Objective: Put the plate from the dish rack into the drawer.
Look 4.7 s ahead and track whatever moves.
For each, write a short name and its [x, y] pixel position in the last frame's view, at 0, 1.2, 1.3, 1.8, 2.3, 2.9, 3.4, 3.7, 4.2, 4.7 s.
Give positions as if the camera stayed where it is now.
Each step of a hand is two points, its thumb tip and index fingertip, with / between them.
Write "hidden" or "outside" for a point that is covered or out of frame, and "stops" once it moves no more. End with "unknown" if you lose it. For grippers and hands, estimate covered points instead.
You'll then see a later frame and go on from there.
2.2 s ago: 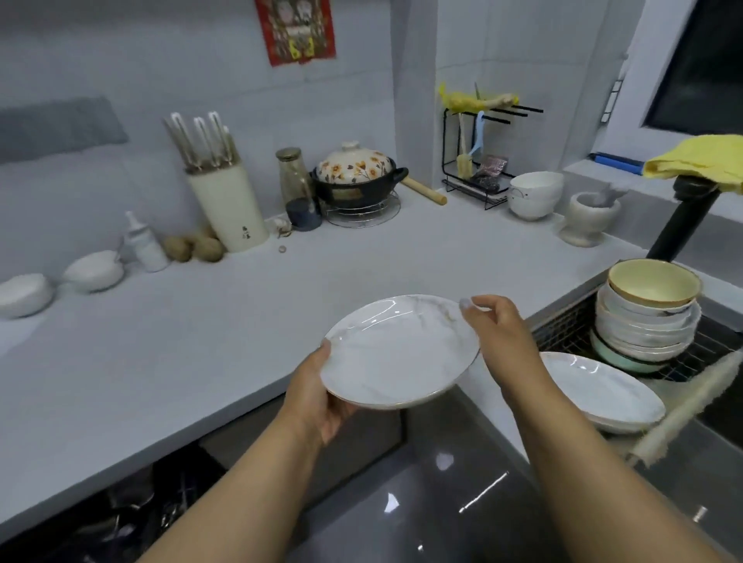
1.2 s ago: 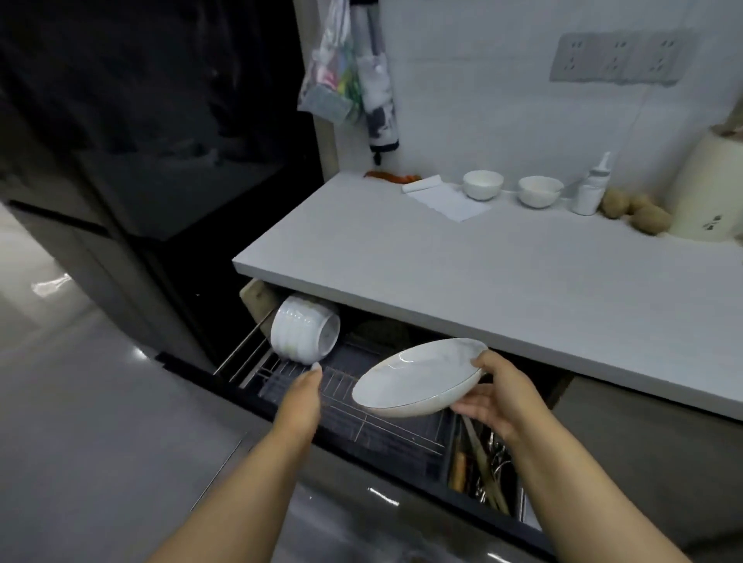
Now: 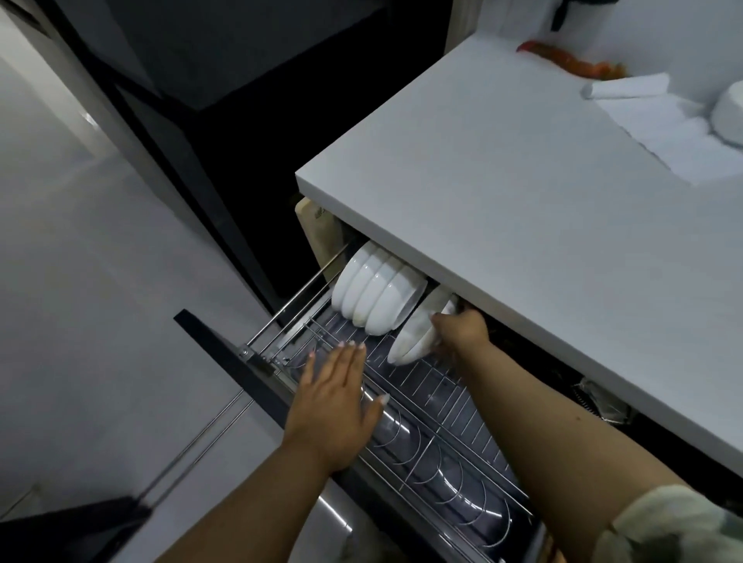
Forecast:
white marbled plate: [418, 329] [404, 311] stops
left hand: [385, 391]/[360, 334] [376, 386]/[355, 340] [372, 384]/[355, 346] [405, 437]/[385, 393] outside/[585, 535] outside unknown
right hand: [427, 313]/[438, 312] [406, 315]/[415, 336] [413, 342]/[412, 361] [483, 424]/[483, 443] outside outside unknown

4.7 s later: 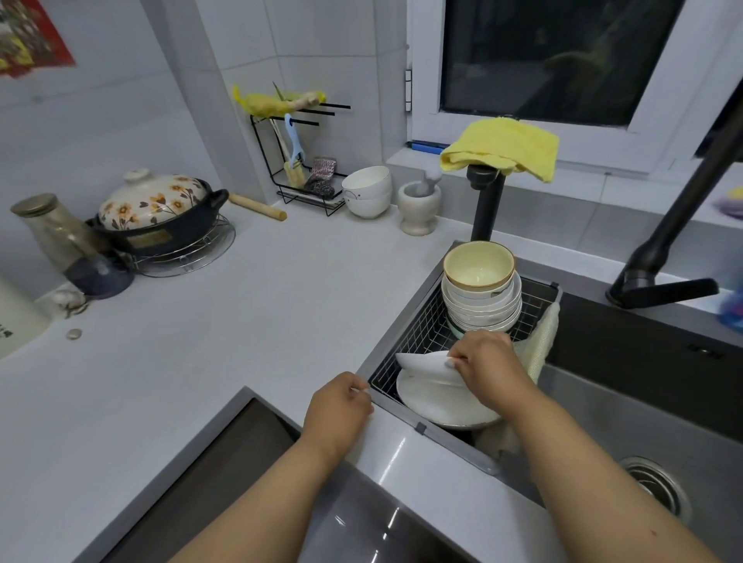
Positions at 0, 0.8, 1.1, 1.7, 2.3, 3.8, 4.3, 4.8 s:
white marbled plate: [433, 366] [322, 366] [180, 464] outside hidden outside outside outside
left hand: [361, 393]/[370, 391] [251, 398]/[273, 386] [39, 539]/[94, 507] unknown
right hand: [444, 349]/[449, 358] [358, 287]/[363, 303] [203, 401]/[188, 425] outside unknown

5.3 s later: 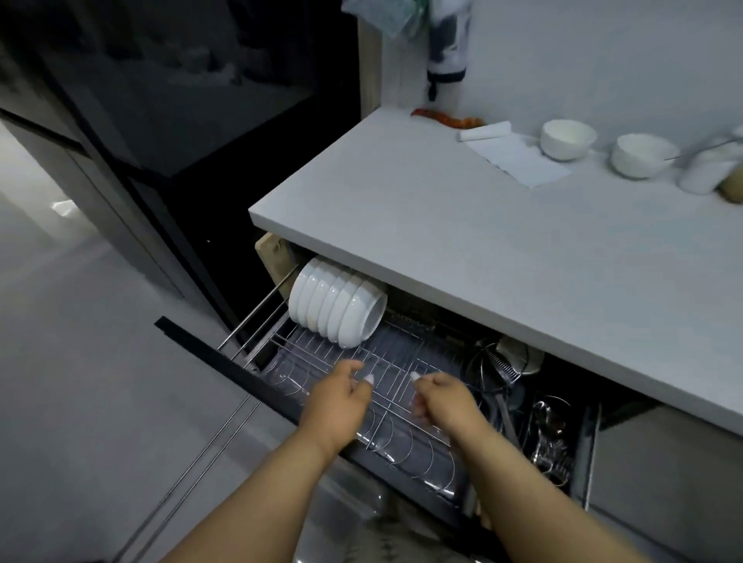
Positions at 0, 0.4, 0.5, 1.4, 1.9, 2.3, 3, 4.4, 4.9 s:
white marbled plate: hidden hidden hidden hidden hidden hidden hidden [653, 522] [455, 415]
left hand: [372, 374]/[367, 363] [467, 404]/[468, 397] [510, 412]/[510, 406] outside outside outside unknown
right hand: [410, 376]/[416, 391] [545, 405]/[536, 419] [611, 411]/[591, 422] unknown

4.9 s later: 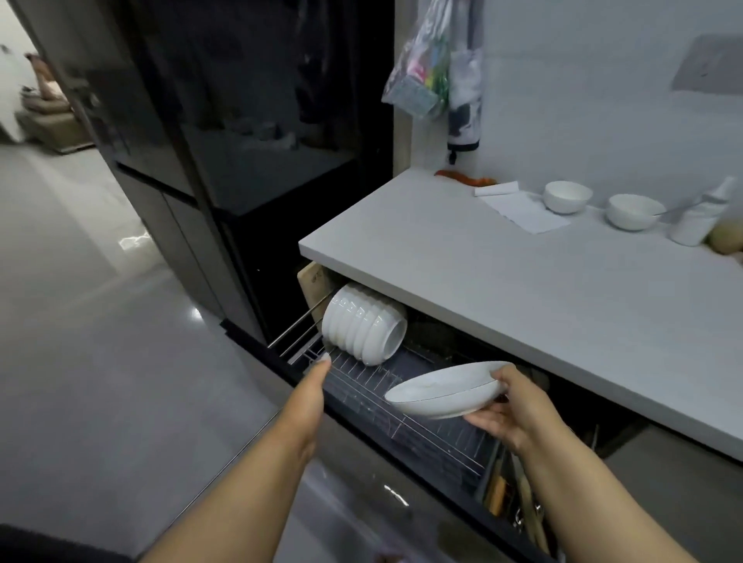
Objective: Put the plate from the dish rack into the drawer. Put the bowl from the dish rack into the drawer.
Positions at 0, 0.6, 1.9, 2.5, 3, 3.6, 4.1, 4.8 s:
white marbled plate: [447, 390] [406, 358] [386, 347] [387, 345] [393, 343] stops
left hand: [332, 354]/[338, 355] [355, 345]/[335, 322] [353, 356]/[335, 333] [351, 358]/[336, 336] [363, 349]/[348, 333] [471, 376]/[465, 362] [675, 444]/[666, 425] outside
right hand: [486, 374]/[485, 379] [416, 345]/[421, 349] [387, 319]/[399, 329] [387, 315]/[402, 332] [401, 338]/[406, 353] [520, 356]/[507, 372] outside/[727, 453] unknown

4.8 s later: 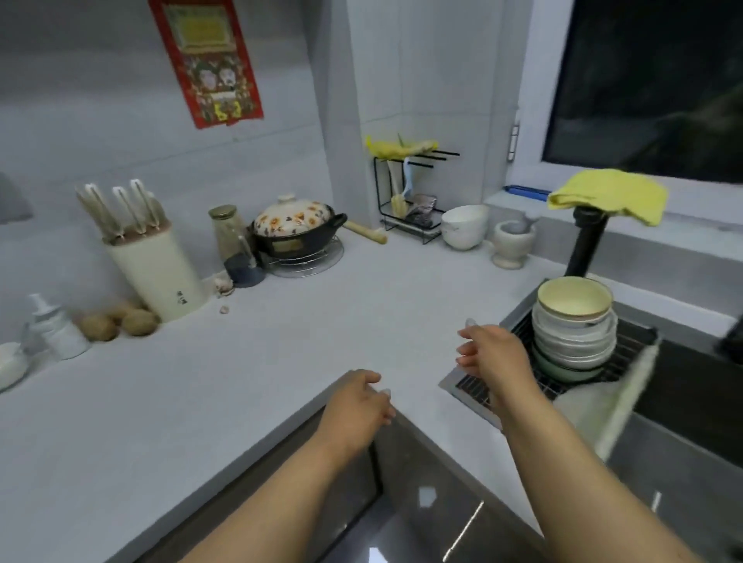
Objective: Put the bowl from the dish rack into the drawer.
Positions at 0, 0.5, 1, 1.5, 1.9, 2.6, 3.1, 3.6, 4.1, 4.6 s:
yellow bowl with brown rim: [575, 300] [575, 300] [576, 299] [574, 296] [566, 275] [333, 355] outside outside hidden outside
left hand: [383, 392]/[383, 381] [504, 333]/[503, 328] [507, 337]/[504, 333] [508, 336]/[505, 333] [501, 323]/[500, 326] [297, 348]/[324, 356] outside unknown
right hand: [468, 323]/[458, 336] [615, 283]/[625, 293] [612, 303]/[622, 298] [605, 295]/[615, 293] [601, 280]/[607, 268] [364, 329]/[362, 343] outside outside unknown

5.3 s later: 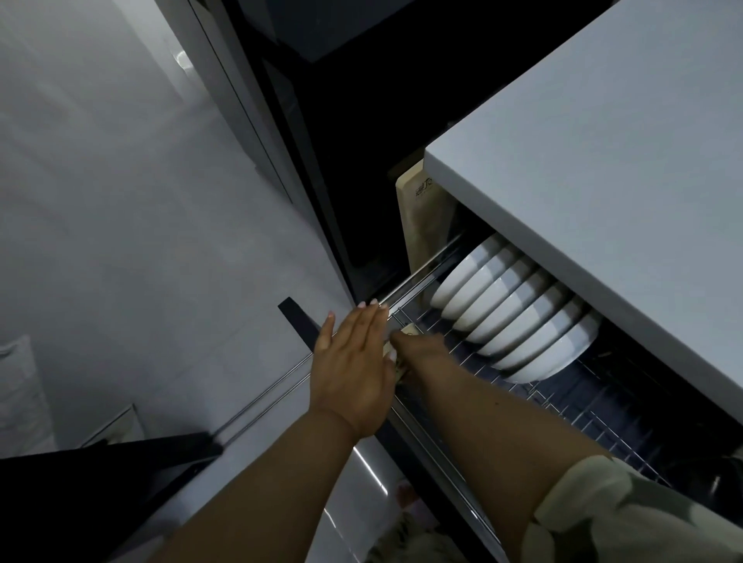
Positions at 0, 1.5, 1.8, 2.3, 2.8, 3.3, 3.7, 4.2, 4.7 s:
yellow bowl with brown rim: [401, 348] [409, 399] [409, 399] hidden hidden hidden hidden hidden hidden
left hand: [390, 348]/[380, 312] outside/[628, 498] outside unknown
right hand: [386, 331]/[411, 342] [736, 552]/outside outside unknown

